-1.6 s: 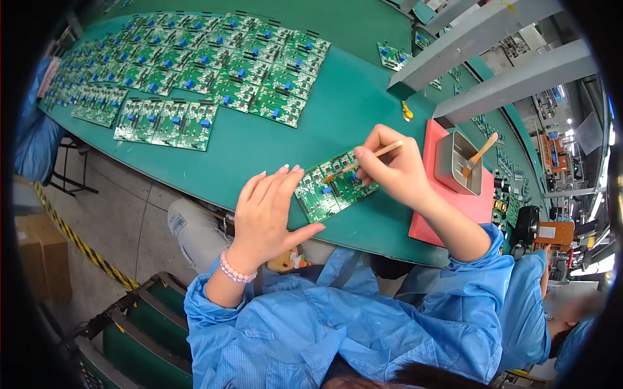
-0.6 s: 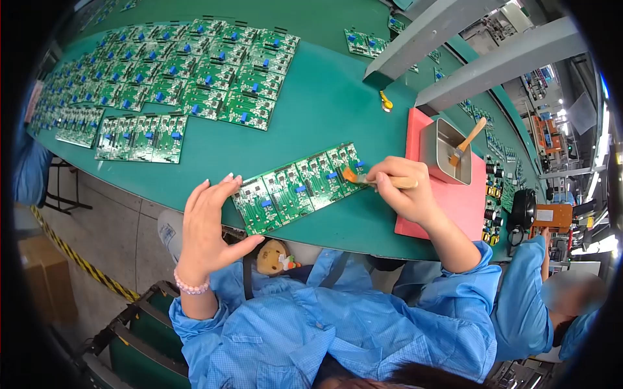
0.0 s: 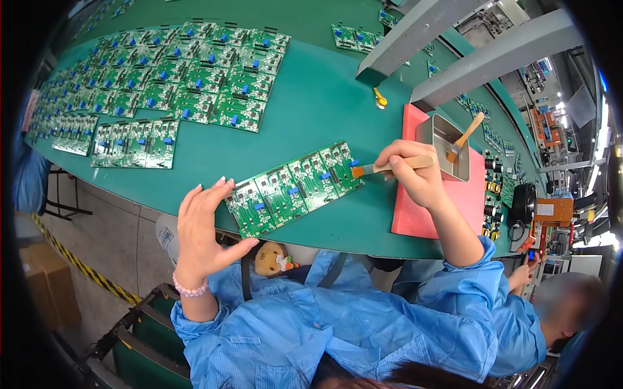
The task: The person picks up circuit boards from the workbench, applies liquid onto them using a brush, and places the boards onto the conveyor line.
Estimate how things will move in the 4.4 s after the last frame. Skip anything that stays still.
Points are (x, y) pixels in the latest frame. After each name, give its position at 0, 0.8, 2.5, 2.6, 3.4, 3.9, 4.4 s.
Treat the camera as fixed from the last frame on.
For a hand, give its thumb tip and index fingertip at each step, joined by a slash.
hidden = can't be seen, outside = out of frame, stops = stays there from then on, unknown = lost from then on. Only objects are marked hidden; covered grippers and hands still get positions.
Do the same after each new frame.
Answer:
small wooden-handled brush: (391, 166) (387, 170) (350, 195) (344, 194) (313, 203) (308, 218) (320, 212)
green circuit board panel: (294, 190) (293, 190) hidden (287, 197) stops
right hand: (392, 158)/(383, 166) (387, 163)/(381, 170) (349, 184)/(340, 193) (342, 187)/(333, 194) (303, 203)/(301, 201) (301, 214)/(297, 219) (316, 207)/(316, 212)

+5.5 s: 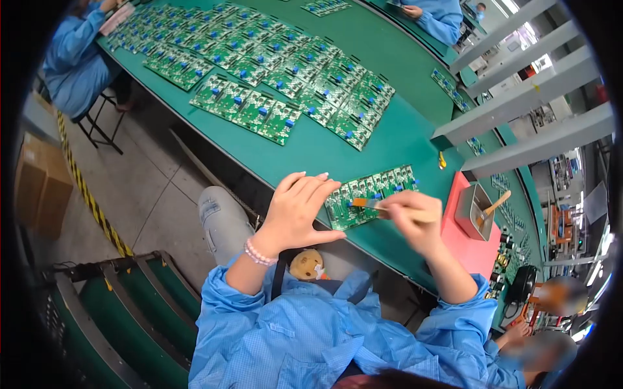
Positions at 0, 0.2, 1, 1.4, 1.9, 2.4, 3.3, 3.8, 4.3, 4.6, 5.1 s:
small wooden-handled brush: (394, 209) (368, 210) (381, 215) (374, 216) (387, 212) (477, 257) (510, 249) (509, 245) (507, 249) (503, 252) (498, 249)
green circuit board panel: (373, 197) (373, 197) (372, 196) (372, 196) (368, 195) (318, 157) hidden hidden (329, 17) stops
green circuit board panel: hidden hidden hidden hidden hidden hidden hidden hidden hidden (425, 191) (404, 192)
right hand: (390, 206)/(384, 205) (364, 207)/(359, 207) (381, 207)/(374, 213) (372, 210)/(364, 216) (389, 205)/(384, 211) (480, 253)/(467, 255) (516, 242)/(506, 247) (515, 239)/(505, 242) (515, 244)/(504, 247) (510, 247)/(500, 249) (504, 245)/(493, 247)

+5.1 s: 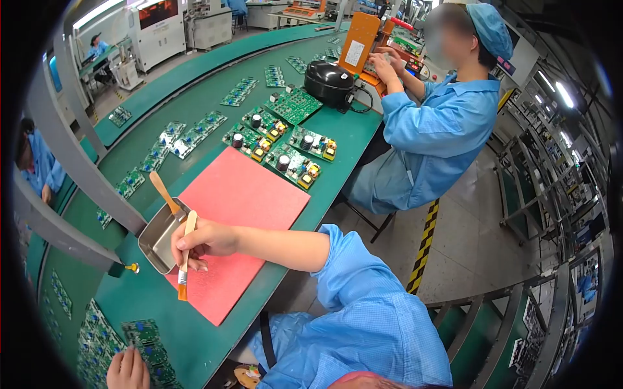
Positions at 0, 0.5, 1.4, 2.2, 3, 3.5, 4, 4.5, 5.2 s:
small wooden-handled brush: (186, 255) (185, 255) (172, 241) (156, 220) (159, 216) (151, 217) (148, 253) (145, 366) (133, 361)
green circuit board panel: (151, 356) (169, 345) (175, 360) (174, 366) (177, 366) (177, 362) (164, 367) (163, 379) (161, 379)
left hand: (146, 381)/(139, 359) (165, 365)/(158, 347) (188, 388)/(164, 368) outside/(155, 382) outside/(157, 387) outside/(159, 387) outside outside outside
right hand: (179, 245)/(183, 263) (178, 246)/(178, 260) (179, 251)/(183, 248) (160, 227)/(150, 228) (152, 224)/(161, 222) (149, 229)/(152, 219) (142, 249)/(144, 249) (138, 365)/(143, 360) (123, 356)/(129, 354)

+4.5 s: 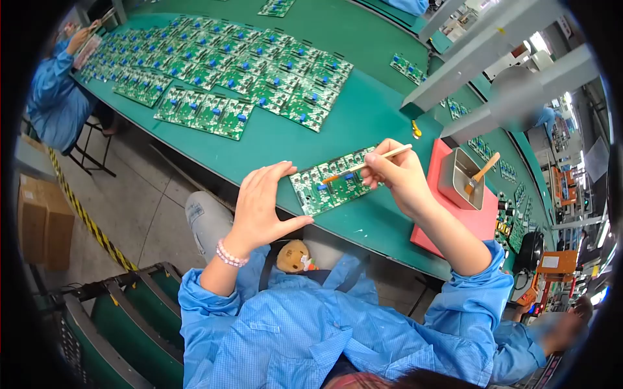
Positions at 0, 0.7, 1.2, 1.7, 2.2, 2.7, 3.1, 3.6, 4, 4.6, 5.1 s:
small wooden-handled brush: (367, 163) (373, 147) (443, 165) (429, 171) (372, 163) (317, 160) (317, 161) (343, 150) (363, 142) (390, 134) (404, 163)
green circuit board panel: (336, 181) (335, 178) (346, 175) (349, 175) (330, 169) (320, 170) (319, 171) (318, 172) (325, 169) (331, 167) (330, 176)
left hand: (308, 219)/(291, 162) (307, 217)/(287, 162) (309, 217)/(296, 179) (314, 221)/(302, 176) (300, 214)/(281, 165) (298, 212)/(274, 163) (299, 213)/(274, 163) (299, 212)/(276, 163) (300, 213)/(275, 165) (299, 213)/(276, 164) (288, 218)/(270, 163)
right hand: (369, 154)/(373, 161) (382, 134)/(385, 145) (459, 151)/(454, 166) (445, 159)/(442, 171) (377, 153)/(382, 159) (314, 154)/(322, 157) (313, 156)/(321, 159) (338, 146)/(347, 149) (359, 138)/(370, 141) (387, 129)/(397, 132) (400, 158)/(396, 160)

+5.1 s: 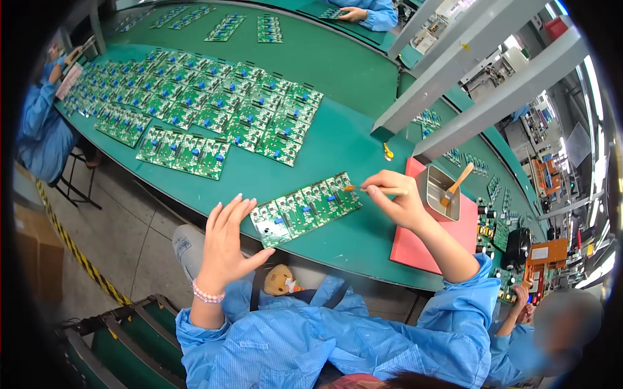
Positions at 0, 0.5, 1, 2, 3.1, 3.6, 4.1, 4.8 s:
small wooden-handled brush: (375, 190) (367, 194) (368, 195) (370, 194) (348, 207) (357, 201) (351, 205) (318, 221)
right hand: (371, 186)/(368, 188) (362, 193)/(359, 192) (373, 192)/(365, 196) (370, 193)/(363, 194) (347, 206)/(340, 208) (351, 202)/(344, 203) (348, 206)/(342, 208) (312, 221)/(311, 224)

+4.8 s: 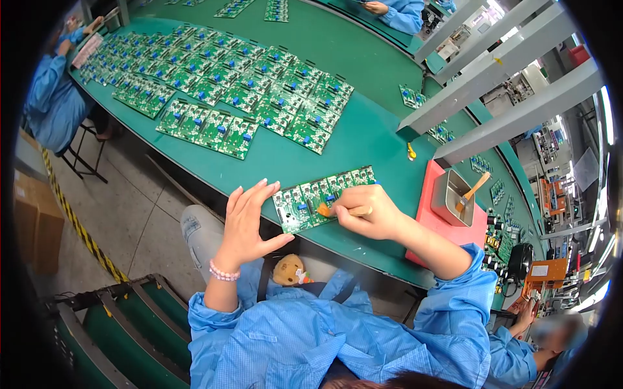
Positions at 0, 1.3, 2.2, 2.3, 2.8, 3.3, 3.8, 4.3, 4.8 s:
small wooden-handled brush: (345, 211) (345, 207) (313, 209) (311, 209) (309, 232) (315, 211) (327, 211) (314, 217) (390, 198)
right hand: (339, 210)/(337, 213) (340, 206)/(336, 210) (299, 207)/(299, 206) (298, 207)/(299, 207) (301, 225)/(302, 227) (315, 206)/(310, 209) (320, 204)/(319, 210) (305, 210)/(306, 218) (392, 185)/(377, 195)

